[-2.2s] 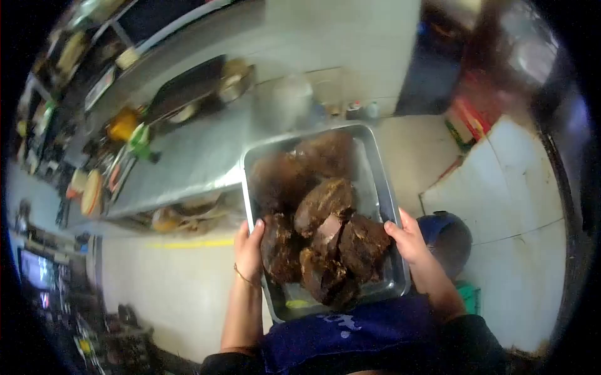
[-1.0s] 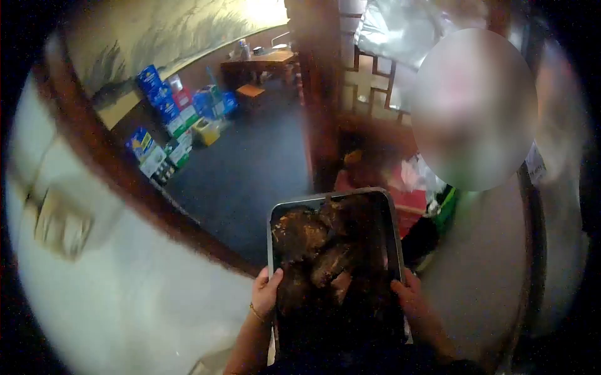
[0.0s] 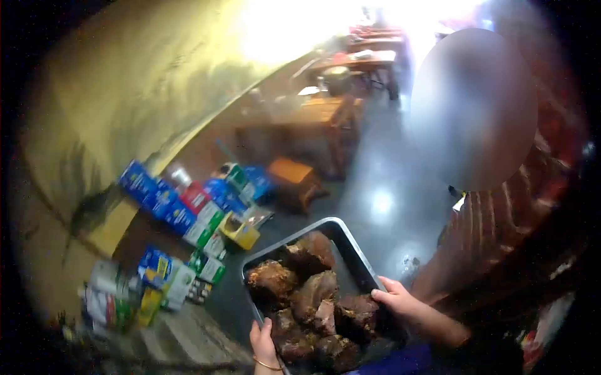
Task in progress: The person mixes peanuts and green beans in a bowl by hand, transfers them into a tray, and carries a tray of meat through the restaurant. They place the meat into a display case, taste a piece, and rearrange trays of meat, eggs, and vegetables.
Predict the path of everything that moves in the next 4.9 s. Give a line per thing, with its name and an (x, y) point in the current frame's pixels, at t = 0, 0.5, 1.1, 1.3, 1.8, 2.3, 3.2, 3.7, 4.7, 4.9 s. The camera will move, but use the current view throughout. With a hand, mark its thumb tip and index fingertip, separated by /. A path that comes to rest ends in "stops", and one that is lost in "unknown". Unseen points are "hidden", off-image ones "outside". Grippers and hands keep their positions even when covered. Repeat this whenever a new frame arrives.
metal tray of braised meat chunks: (317, 300) (329, 186) (373, 102) (382, 95) (385, 69) (390, 57) (400, 46) (400, 43) (445, 37) (454, 38)
left hand: (267, 316)/(266, 313) (292, 194)/(292, 195) (351, 101)/(352, 101) (365, 93)/(366, 94) (372, 68)/(371, 69) (378, 55)/(379, 57) (386, 42)/(387, 44) (386, 39)/(387, 42) (435, 34)/(436, 36) (445, 35)/(445, 37)
right hand: (371, 292)/(368, 278) (364, 184)/(363, 182) (390, 108)/(392, 110) (399, 100)/(401, 101) (399, 70)/(400, 72) (402, 58)/(403, 60) (408, 46)/(412, 48) (410, 44)/(413, 46) (456, 38)/(459, 41) (463, 38)/(465, 41)

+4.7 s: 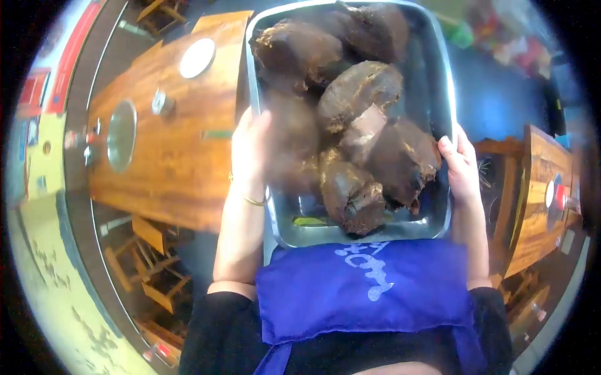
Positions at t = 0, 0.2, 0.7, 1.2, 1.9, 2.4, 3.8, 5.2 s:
metal tray of braised meat chunks: (351, 127) (366, 68) outside outside hidden hidden hidden hidden
left hand: (262, 114)/(267, 105) (283, 30)/(284, 30) outside outside unknown
right hand: (438, 139)/(433, 119) (440, 69)/(437, 60) outside unknown

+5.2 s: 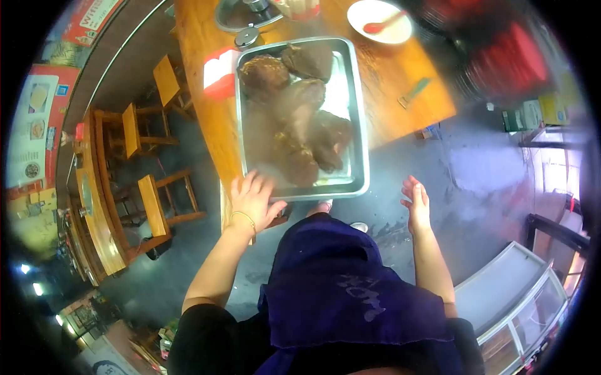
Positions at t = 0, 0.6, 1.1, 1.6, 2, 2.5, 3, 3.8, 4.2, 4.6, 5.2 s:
metal tray of braised meat chunks: (300, 120) (312, 127) hidden hidden hidden hidden hidden hidden hidden hidden hidden
sliding glass door with handle: outside outside outside outside outside outside outside outside (462, 369) (467, 371) (463, 374)
left hand: (282, 202)/(272, 181) (345, 224)/(344, 222) unknown
right hand: (418, 182)/(411, 177) (431, 269)/(427, 262) unknown

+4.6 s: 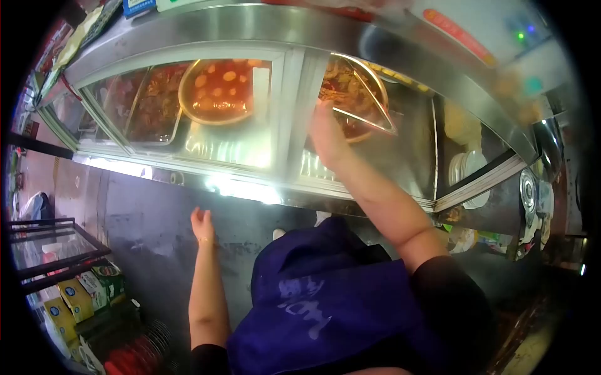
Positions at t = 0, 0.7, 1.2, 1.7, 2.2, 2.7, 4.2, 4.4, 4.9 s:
sliding glass door with handle: (207, 111) (221, 100) stops
left hand: (207, 211)/(199, 208) (202, 170)/(191, 177) stops
right hand: (327, 98)/(299, 91) (353, 46)/(357, 50) (355, 47)/(359, 55) (347, 42)/(349, 51) (344, 31)/(351, 45) (339, 28)/(340, 39) (361, 50)/(360, 50) (359, 49)/(359, 50) (351, 45)/(352, 46)

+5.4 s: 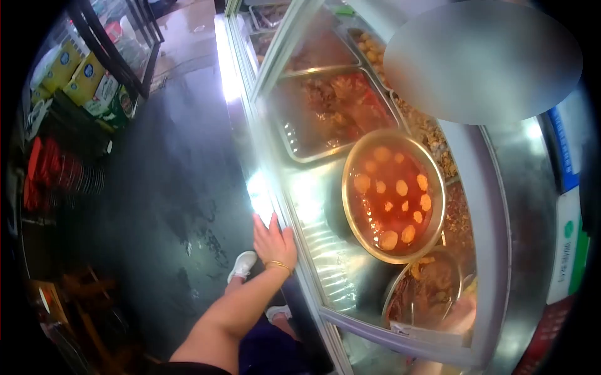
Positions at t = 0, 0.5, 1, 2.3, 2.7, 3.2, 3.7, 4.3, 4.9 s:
sliding glass door with handle: (371, 187) (360, 163) (373, 166) outside outside hidden hidden hidden hidden
white-framed sliding glass door: (366, 178) (358, 153) (369, 158) outside (406, 367) hidden hidden hidden hidden
left hand: (287, 231)/(272, 216) (271, 62)/(257, 49) (299, 37)/(286, 37) (395, 305)/(407, 301) (227, 91)/(217, 84) (239, 53)/(229, 51) (239, 55)/(229, 52) unknown
right hand: (470, 300)/(475, 294) (393, 345)/(404, 340) (405, 344)/(404, 330) (325, 370)/outside (300, 212)/(302, 206) (268, 29)/(274, 21) (258, 29)/(259, 24) (258, 29)/(260, 26) (260, 23)/(259, 19)

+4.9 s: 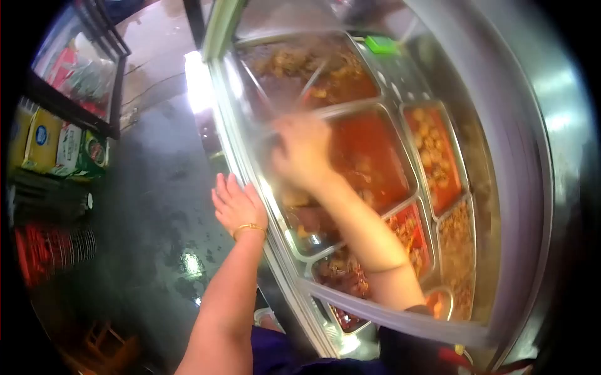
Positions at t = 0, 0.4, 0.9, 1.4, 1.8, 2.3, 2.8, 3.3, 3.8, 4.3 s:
small metal tray of eggs in red sauce: (434, 156) (434, 156) (435, 154) (430, 141) (412, 100) (409, 90) (408, 93) (415, 102) stops
right hand: (286, 142)/(283, 128) (453, 222)/(453, 221) (434, 218)/(436, 218) (435, 203)/(435, 202) (420, 160)/(420, 158) (410, 140)/(413, 140) (417, 146)/(423, 140) (467, 245)/(470, 246) (453, 279)/(454, 285) (458, 290)/(459, 291)

